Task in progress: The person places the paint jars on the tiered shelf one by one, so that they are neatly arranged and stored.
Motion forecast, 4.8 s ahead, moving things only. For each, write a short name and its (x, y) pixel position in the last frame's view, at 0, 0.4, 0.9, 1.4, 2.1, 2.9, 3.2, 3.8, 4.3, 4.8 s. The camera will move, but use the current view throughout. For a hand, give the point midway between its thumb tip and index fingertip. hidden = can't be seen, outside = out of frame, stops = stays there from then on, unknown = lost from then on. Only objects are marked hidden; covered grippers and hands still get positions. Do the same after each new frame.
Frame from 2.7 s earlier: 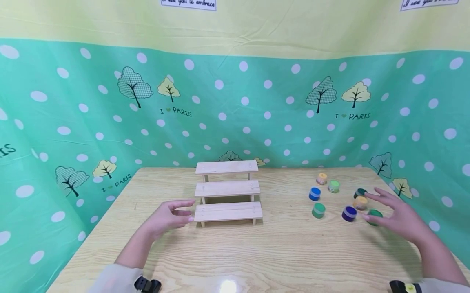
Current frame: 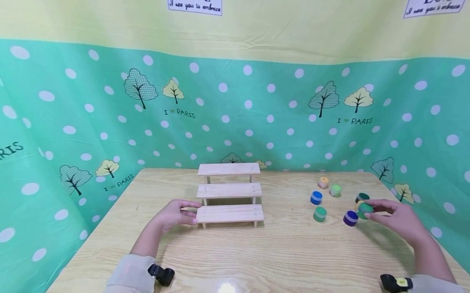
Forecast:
green paint jar: (365, 212) (354, 205) (338, 201) (325, 198) (305, 193) (277, 185) (268, 182) (251, 176) (237, 172) (228, 170)
right hand: (365, 210) (356, 203) (339, 199) (325, 196) (305, 191) (275, 184) (265, 181) (249, 174) (234, 171) (223, 168)

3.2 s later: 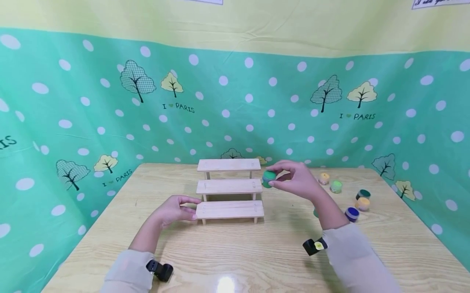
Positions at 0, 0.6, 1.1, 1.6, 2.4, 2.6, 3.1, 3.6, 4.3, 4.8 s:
green paint jar: (269, 179) (252, 173) (238, 169) (228, 166) (213, 162) (211, 161) stops
right hand: (266, 179) (250, 171) (234, 167) (223, 164) (209, 159) (206, 158) (203, 159) (205, 159) (215, 164) (227, 169)

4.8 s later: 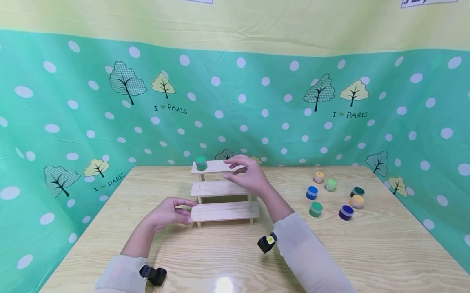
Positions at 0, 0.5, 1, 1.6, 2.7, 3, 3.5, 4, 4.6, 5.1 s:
right hand: (221, 170) (235, 177) (245, 184) (261, 192) (292, 197) (301, 198) (313, 201) (315, 204) (311, 209) (309, 209)

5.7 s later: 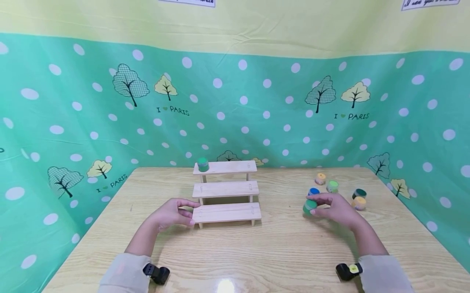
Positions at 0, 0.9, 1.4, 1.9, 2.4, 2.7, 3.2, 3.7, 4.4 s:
green paint jar: (309, 207) (301, 200) (295, 194) (286, 186) (271, 179) (263, 175) (251, 169) (239, 165) (231, 165)
right hand: (307, 205) (298, 199) (293, 193) (283, 185) (268, 179) (259, 175) (246, 168) (234, 164) (226, 163)

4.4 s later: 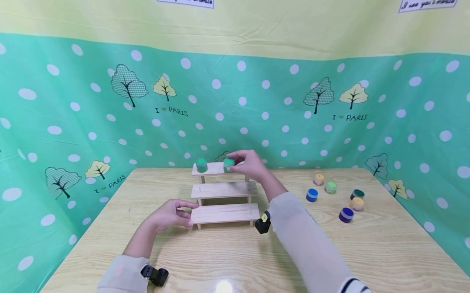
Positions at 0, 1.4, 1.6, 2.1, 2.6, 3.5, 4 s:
right hand: (224, 164) (222, 161) (223, 162) (231, 164) (240, 171) (258, 183) (271, 186)

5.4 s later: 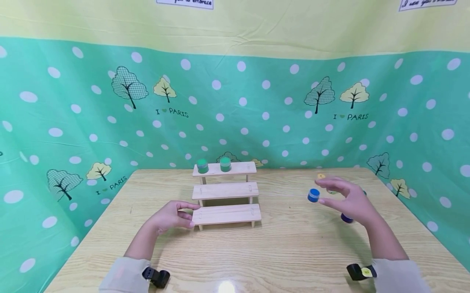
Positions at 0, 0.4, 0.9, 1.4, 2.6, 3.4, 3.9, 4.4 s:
dark purple paint jar: (347, 218) (347, 218) (347, 218) (347, 218) (347, 215) (336, 207) (331, 202) (323, 199)
right hand: (317, 191) (331, 194) (346, 199) (352, 205) (345, 215) (335, 206) (331, 200) (323, 198)

